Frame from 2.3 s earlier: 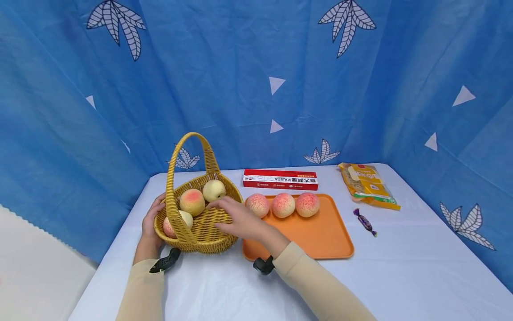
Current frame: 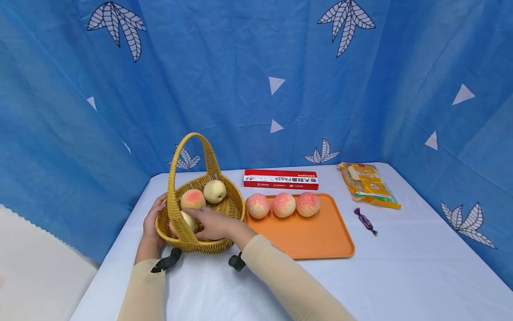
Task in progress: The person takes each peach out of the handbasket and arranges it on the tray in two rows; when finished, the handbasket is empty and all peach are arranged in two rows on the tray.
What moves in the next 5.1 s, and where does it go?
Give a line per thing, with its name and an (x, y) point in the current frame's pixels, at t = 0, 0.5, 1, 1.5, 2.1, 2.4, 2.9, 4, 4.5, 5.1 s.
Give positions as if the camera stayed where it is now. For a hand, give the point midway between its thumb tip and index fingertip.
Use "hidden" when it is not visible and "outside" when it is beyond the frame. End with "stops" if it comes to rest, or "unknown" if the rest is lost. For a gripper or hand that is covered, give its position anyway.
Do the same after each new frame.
speckled pink and cream peach: (182, 224) (184, 225) (191, 224) (192, 223) (193, 218) (194, 216) (194, 213) (208, 219) (221, 223) (229, 222)
right hand: (184, 224) (185, 224) (191, 224) (188, 222) (190, 219) (190, 215) (191, 213) (206, 218) (221, 222) (231, 221)

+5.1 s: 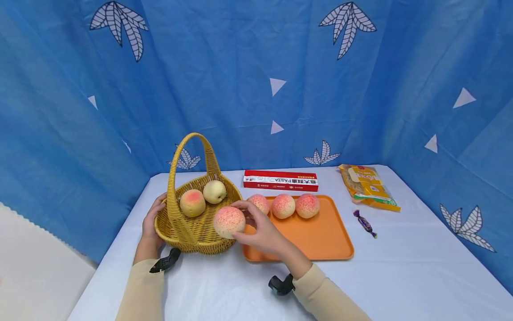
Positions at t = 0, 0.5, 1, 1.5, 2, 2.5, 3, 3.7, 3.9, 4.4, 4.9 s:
speckled pink and cream peach: (229, 222) (240, 219) (250, 222) (257, 227) (258, 231) stops
right hand: (230, 222) (240, 218) (249, 219) (256, 229) (257, 232) (258, 233) (258, 234) (258, 233) (258, 232) (256, 218) (241, 209)

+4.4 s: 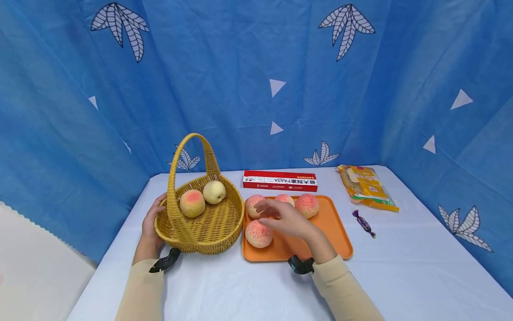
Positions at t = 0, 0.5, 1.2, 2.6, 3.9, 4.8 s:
speckled pink and cream peach: (214, 193) (214, 193) (214, 193) (209, 193) (207, 205) (207, 201)
right hand: (255, 218) (241, 209) (216, 197) (207, 193) (205, 200) (203, 200)

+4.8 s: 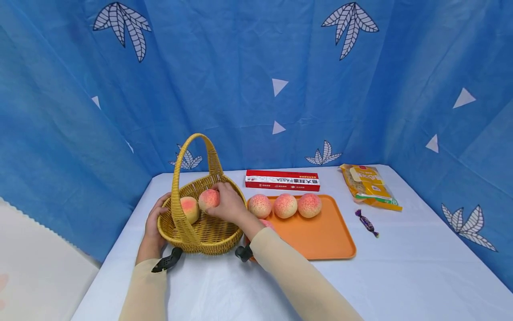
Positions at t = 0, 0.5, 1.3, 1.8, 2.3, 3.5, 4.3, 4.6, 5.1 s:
speckled pink and cream peach: (210, 201) (210, 202) (219, 206) (229, 210) (240, 214) (292, 219) (291, 227) stops
right hand: (206, 200) (206, 201) (215, 204) (226, 208) (239, 212) (292, 219) (290, 227) stops

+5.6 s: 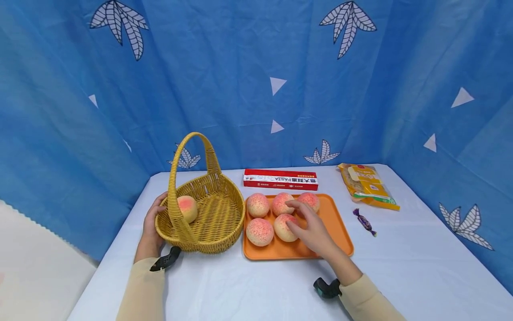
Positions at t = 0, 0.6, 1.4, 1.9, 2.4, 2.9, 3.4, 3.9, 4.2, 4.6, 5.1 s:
right hand: (286, 214) (259, 204) (221, 206) (208, 204) (192, 207) (188, 208) (183, 211) (185, 211) (188, 212) (189, 210) (188, 216)

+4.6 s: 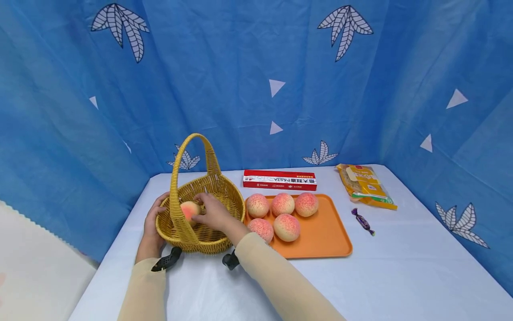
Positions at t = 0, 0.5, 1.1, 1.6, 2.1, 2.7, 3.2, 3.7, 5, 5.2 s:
yellow peach with a red blush: (189, 212) (189, 216) (191, 216) (196, 212) (211, 206) (240, 200) (267, 201) (288, 201) (315, 221) (314, 222)
right hand: (189, 210) (189, 217) (189, 215) (194, 211) (211, 205) (241, 196) (270, 197) (292, 197) (321, 216) (321, 218)

